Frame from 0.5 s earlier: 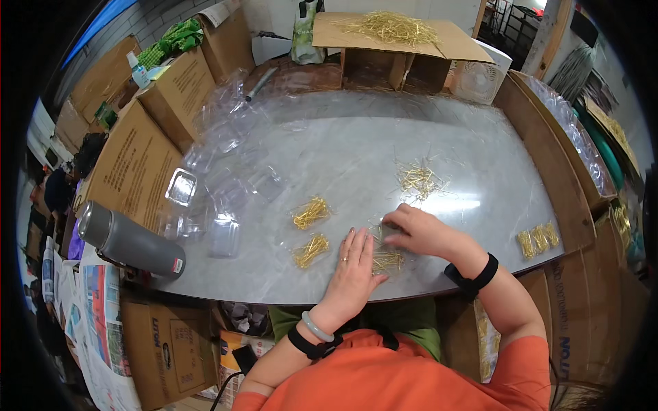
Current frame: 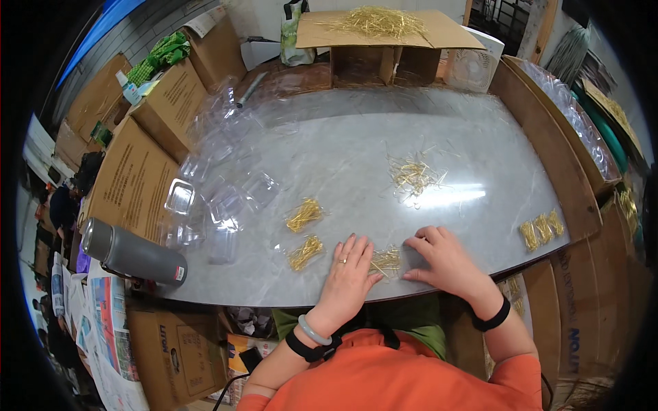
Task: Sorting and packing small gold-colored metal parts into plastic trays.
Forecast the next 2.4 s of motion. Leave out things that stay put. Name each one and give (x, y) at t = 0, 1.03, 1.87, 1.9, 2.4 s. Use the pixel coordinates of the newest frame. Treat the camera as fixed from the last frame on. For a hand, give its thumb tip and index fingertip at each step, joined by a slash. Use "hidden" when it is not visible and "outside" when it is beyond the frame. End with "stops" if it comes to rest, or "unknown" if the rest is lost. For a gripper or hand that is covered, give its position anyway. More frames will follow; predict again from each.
small bunch of gold metal pins: (386, 261) (392, 259) (379, 265) (379, 266) (369, 269)
left hand: (378, 277)/(371, 243) (372, 271)/(387, 247) (368, 274)/(371, 238) (366, 274)/(369, 237) (365, 286)/(360, 256)
right hand: (410, 266)/(408, 242) (405, 273)/(401, 246) (389, 279)/(383, 241) (390, 279)/(383, 241) (382, 281)/(376, 261)

